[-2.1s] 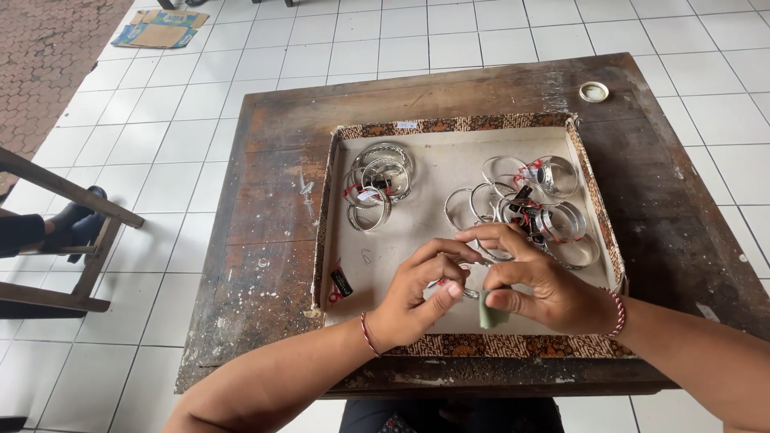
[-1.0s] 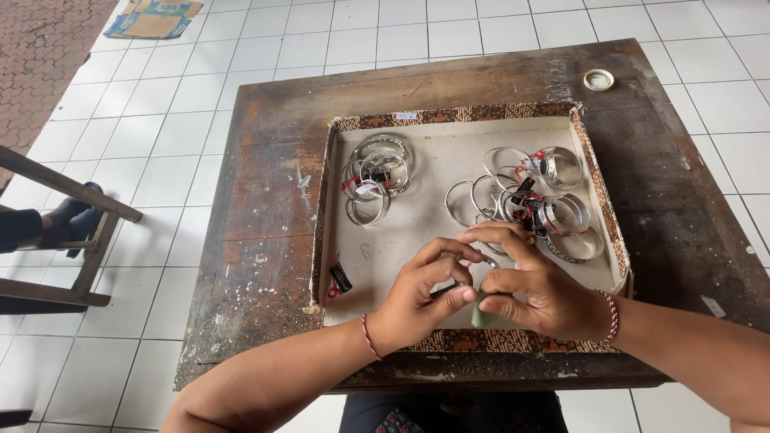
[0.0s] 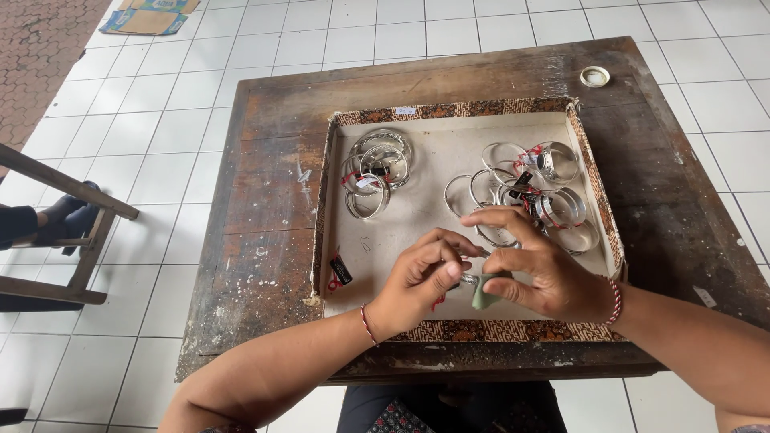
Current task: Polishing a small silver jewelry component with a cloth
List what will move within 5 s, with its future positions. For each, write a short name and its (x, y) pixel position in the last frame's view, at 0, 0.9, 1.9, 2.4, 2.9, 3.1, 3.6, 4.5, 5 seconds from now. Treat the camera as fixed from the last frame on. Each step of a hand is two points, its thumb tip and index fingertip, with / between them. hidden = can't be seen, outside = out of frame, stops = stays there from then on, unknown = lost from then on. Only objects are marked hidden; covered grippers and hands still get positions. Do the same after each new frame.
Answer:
left hand: (459, 262)/(454, 279) (464, 264)/(465, 280) (468, 269)/(466, 278) (474, 274)/(469, 283) (473, 275)/(467, 284) (463, 268)/(457, 278) (467, 270)/(460, 280) (474, 277)/(470, 289) (468, 268)/(464, 284)

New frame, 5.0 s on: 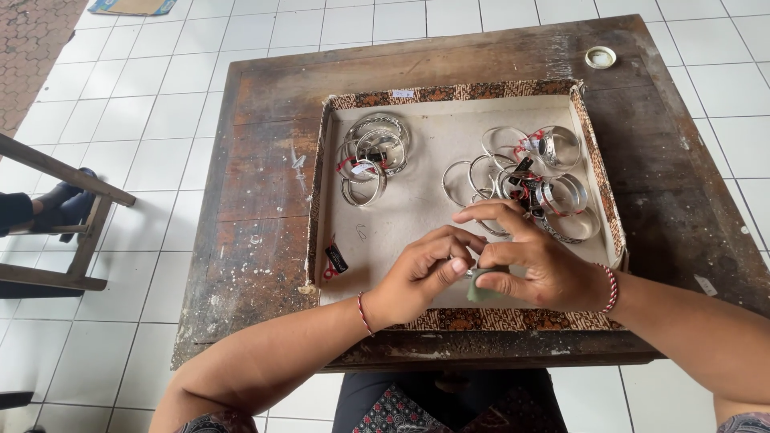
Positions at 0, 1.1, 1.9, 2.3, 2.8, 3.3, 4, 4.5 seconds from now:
green polishing cloth: (482, 286) (488, 286) (490, 282) (489, 283) (488, 285) (484, 289) (494, 275) (493, 275)
right hand: (475, 281)/(489, 284) (482, 279)/(491, 283) (484, 278)/(495, 278) (484, 277)/(493, 277) (481, 281)/(493, 283) (476, 284)/(491, 285) (488, 267)/(497, 274) (485, 270)/(494, 274)

